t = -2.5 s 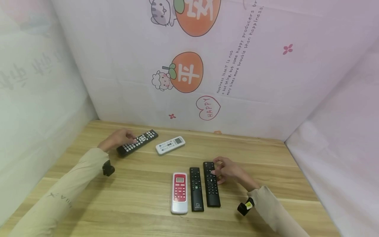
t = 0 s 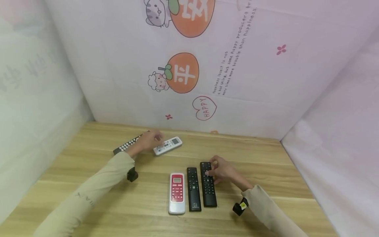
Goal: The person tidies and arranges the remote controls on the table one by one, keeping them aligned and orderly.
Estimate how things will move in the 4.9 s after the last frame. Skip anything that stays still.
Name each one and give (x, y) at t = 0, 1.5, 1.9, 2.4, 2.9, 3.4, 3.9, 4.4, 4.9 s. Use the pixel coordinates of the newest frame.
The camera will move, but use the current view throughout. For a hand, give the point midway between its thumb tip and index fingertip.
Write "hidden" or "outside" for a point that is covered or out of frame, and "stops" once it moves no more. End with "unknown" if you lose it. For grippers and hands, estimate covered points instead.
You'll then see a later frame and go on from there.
white remote control with small screen: (168, 145) (164, 150) (162, 152) (159, 152) (157, 156) (156, 166) (156, 175) (155, 179) (155, 180)
left hand: (167, 140) (165, 149) (164, 150) (160, 150) (157, 154) (156, 164) (156, 174) (155, 179) (154, 177)

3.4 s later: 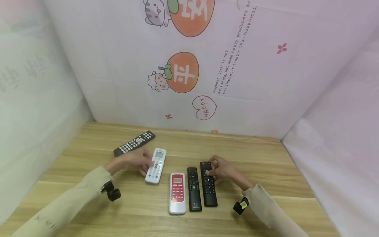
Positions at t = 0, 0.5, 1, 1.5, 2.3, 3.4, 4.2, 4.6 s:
white remote control with small screen: (156, 166) (156, 175) (156, 179) stops
left hand: (156, 164) (156, 174) (155, 179) (154, 177) (155, 171) (148, 148) (140, 134) (139, 134)

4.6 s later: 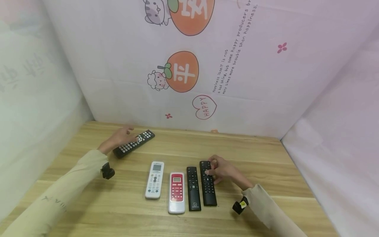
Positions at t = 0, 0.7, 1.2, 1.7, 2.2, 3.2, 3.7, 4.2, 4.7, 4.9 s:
black remote control with white buttons: (134, 143) (134, 143) (134, 146) (134, 146) (134, 149) (133, 157) (130, 167) (126, 178) (128, 179) (129, 181)
left hand: (139, 133) (140, 139) (140, 142) (139, 142) (138, 143) (136, 147) (134, 154) (130, 160) (133, 162) (135, 164)

